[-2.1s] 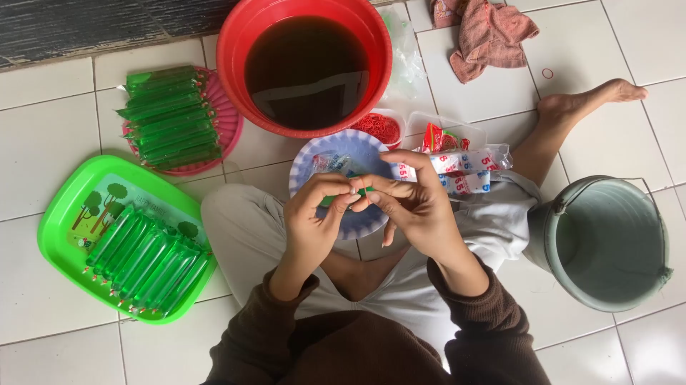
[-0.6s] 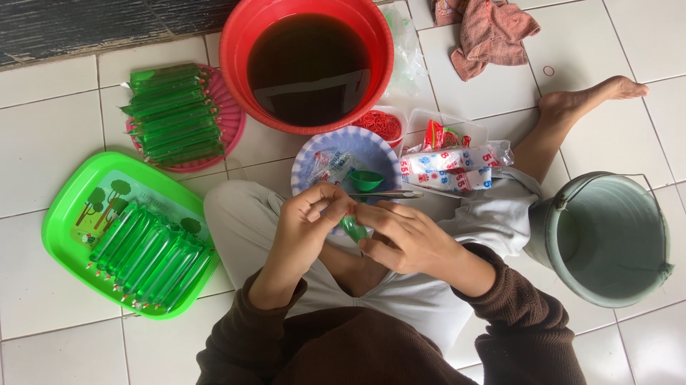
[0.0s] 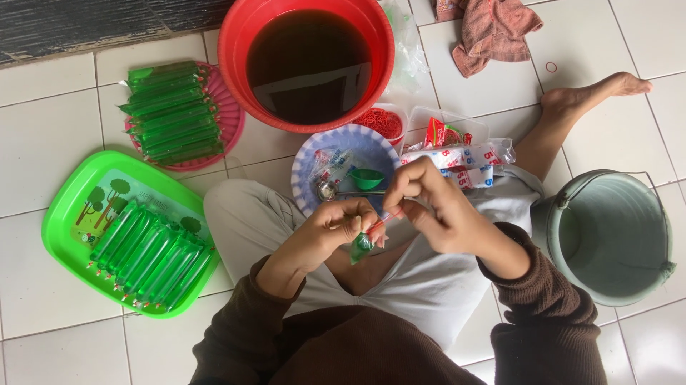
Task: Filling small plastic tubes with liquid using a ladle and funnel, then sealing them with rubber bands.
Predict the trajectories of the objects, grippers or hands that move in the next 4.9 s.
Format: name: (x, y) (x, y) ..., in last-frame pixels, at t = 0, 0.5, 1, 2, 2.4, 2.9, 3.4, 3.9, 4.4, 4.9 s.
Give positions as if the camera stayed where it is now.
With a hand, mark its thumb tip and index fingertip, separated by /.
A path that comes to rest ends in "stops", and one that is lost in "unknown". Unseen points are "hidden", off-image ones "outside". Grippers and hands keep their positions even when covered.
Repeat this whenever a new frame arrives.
filled green plastic tube: (360, 246) (359, 220) (352, 238) (349, 221) (353, 228) (349, 208) (343, 242) (336, 247) (336, 236) (341, 219)
red rubber band: (379, 220) (366, 199) hidden hidden (362, 213) (359, 203) (353, 199) (347, 195) (341, 191) (331, 178)
left hand: (369, 217)/(369, 236) (356, 208)/(364, 199) (364, 222)/(354, 190) (347, 199)/(350, 204) (341, 196)/(346, 210) (366, 204)/(335, 183) (362, 212)/(365, 214) (349, 190)/(351, 194) (334, 191)/(349, 184) (331, 191)/(344, 173)
right hand: (404, 207)/(393, 192) (397, 194)/(400, 144) (386, 228)/(351, 191) (358, 212)/(356, 208) (387, 204)/(372, 178) (379, 197)/(373, 147) (373, 229)/(358, 190) (375, 221)/(360, 207) (404, 191)/(394, 167) (346, 246)/(326, 232)

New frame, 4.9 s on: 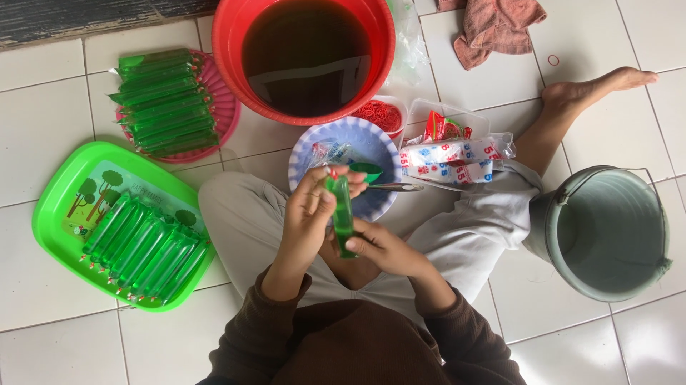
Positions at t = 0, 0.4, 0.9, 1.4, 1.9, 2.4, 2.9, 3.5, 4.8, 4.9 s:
filled green plastic tube: (342, 214) (333, 207) (235, 206) (171, 261) (178, 272) stops
red rubber band: (333, 173) (309, 181) (178, 234) hidden hidden hidden hidden hidden hidden hidden
printed pack of plastic tubes: (453, 158) (453, 158) (453, 158) (453, 158) (453, 158) (453, 158) (453, 158) (452, 151) (440, 160) (439, 158)
left hand: (333, 186)/(346, 168) (319, 191)/(317, 173) (179, 233)/(183, 225) (137, 291)/(116, 284) (170, 264)/(134, 269) (222, 234)/(185, 223) (331, 211)/(315, 186) (475, 172)/(478, 155) (466, 151)/(469, 145) (464, 151)/(465, 145)
right hand: (346, 241)/(326, 227) (345, 228)/(333, 222) (270, 191)/(275, 179) (196, 243)/(177, 219) (195, 243)/(175, 222) (234, 259)/(216, 236) (348, 227)/(338, 215) (507, 152)/(505, 152) (565, 143)/(565, 145) (570, 138)/(573, 140)

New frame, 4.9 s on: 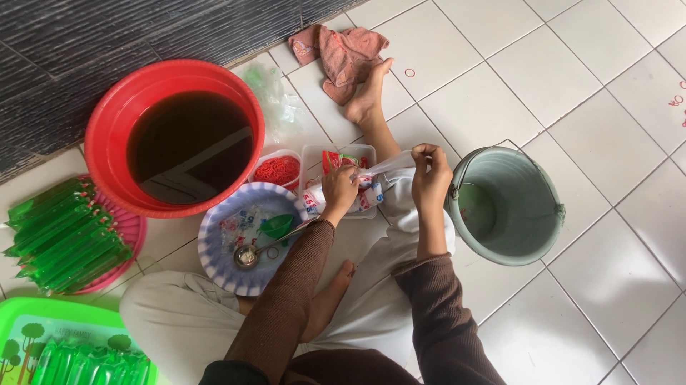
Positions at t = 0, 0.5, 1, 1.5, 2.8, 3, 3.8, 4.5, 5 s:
clear plastic tube: (388, 164) (366, 172) (243, 290) outside outside (42, 379) (192, 286) (200, 307) (207, 314)
printed pack of plastic tubes: (341, 192) (342, 192) (352, 175) stops
green funnel: (277, 226) (277, 226) (277, 226) (277, 226) (277, 226) (277, 226) (275, 227) (238, 235) (230, 251)
left hand: (358, 179)/(357, 174) (338, 183)/(342, 192) (221, 243)/(238, 235) outside outside outside/(17, 373) (196, 284)/(199, 277) (210, 291)/(215, 280) (213, 297)/(219, 284)
right hand: (415, 150)/(417, 151) (376, 162)/(376, 158) (256, 323)/(254, 324) (101, 368)/(87, 355) (40, 376)/(48, 371) (84, 381)/(89, 376) (280, 241)/(276, 228) (252, 261)/(258, 258) (245, 283)/(252, 275)

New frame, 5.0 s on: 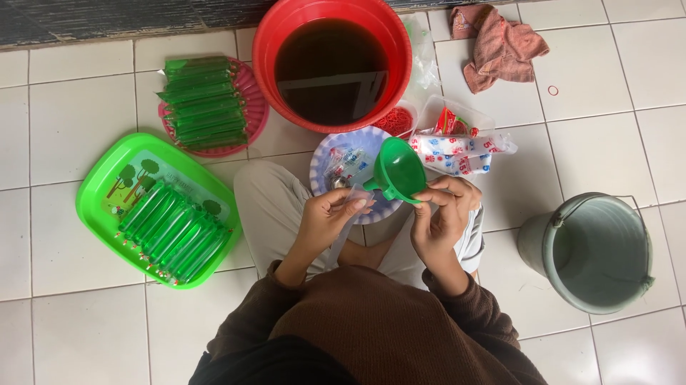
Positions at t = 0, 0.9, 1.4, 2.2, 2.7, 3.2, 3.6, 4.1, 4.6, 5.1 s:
clear plastic tube: (352, 212) (344, 219) (333, 208) (315, 190) (338, 191) (331, 177) (329, 160) (335, 190) hidden hidden
green funnel: (398, 171) (371, 186) (334, 185) (294, 152) (327, 155) (324, 138) (322, 126) (338, 138) (338, 143) (332, 132)
metal ladle: (341, 183) (341, 183) (341, 183) (374, 187) (390, 184) (401, 77) (392, 77) (392, 92) (397, 137) (400, 142)
left hand: (364, 201)/(368, 194) (359, 206)/(363, 187) (327, 198)/(294, 171) (309, 171)/(266, 143) (329, 175)/(304, 142) (327, 159)/(307, 129) (329, 144)/(307, 119) (338, 157)/(320, 126) (337, 159)/(312, 130) (337, 153)/(307, 122)
right hand: (415, 200)/(417, 197) (394, 208)/(390, 207) (404, 167)/(410, 150) (398, 184)/(404, 179) (399, 175)/(398, 181) (412, 93)/(411, 90) (398, 88)/(399, 89) (407, 93)/(418, 97) (420, 150)/(435, 152) (428, 170)/(440, 183)

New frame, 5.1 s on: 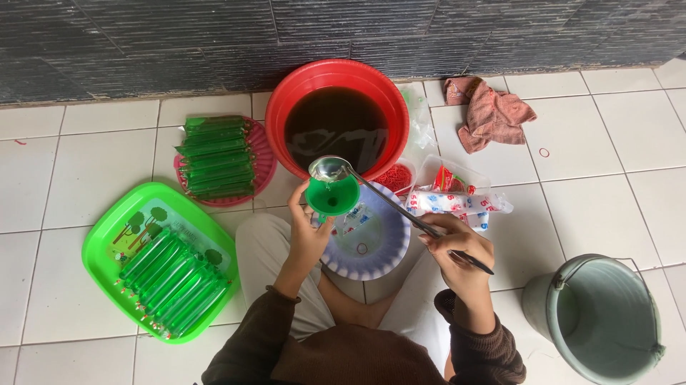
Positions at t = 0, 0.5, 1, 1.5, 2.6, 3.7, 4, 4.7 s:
green funnel: (332, 194) (327, 197) (344, 216) (344, 215) (334, 213) (333, 211) (332, 209) (345, 221)
metal ladle: (394, 206) (389, 167) (391, 143) (389, 158) (395, 204) (402, 219) (404, 200) (397, 155)
left hand: (336, 213)/(309, 184) (330, 212)/(305, 185) (341, 236)/(325, 205) (336, 235)/(325, 204) (336, 223)/(314, 189) (333, 221)/(313, 188) (332, 219)/(312, 188) (336, 238)/(336, 207)
right hand: (420, 235)/(432, 249) (404, 186)/(412, 200) (402, 159)/(396, 160) (398, 163)/(406, 164) (411, 213)/(432, 211) (430, 243)/(451, 258) (430, 220)/(452, 231) (404, 168)/(403, 168)

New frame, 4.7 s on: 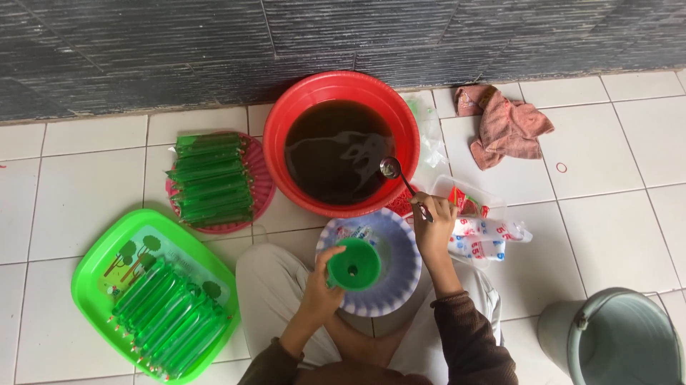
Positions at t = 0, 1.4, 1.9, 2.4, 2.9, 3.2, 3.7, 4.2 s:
green funnel: (353, 264) (339, 271) (340, 283) (339, 271) (345, 265) (357, 265) (353, 269) (346, 276)
metal ladle: (407, 185) (409, 229) (419, 302) (434, 275) (403, 191) (398, 179) (394, 194) (413, 207)
left hand: (342, 283)/(342, 249) (344, 288)/(304, 246) (341, 297)/(290, 251) (338, 286)/(299, 247) (344, 275)/(332, 244) (346, 281)/(347, 250) (343, 284)/(343, 252) (346, 288)/(303, 245)
right hand: (415, 200)/(414, 201) (435, 242)/(454, 243) (452, 327)/(470, 338) (469, 302)/(493, 314) (410, 199)/(411, 201) (406, 189)/(408, 188) (406, 198)/(415, 198) (430, 214)/(446, 212)

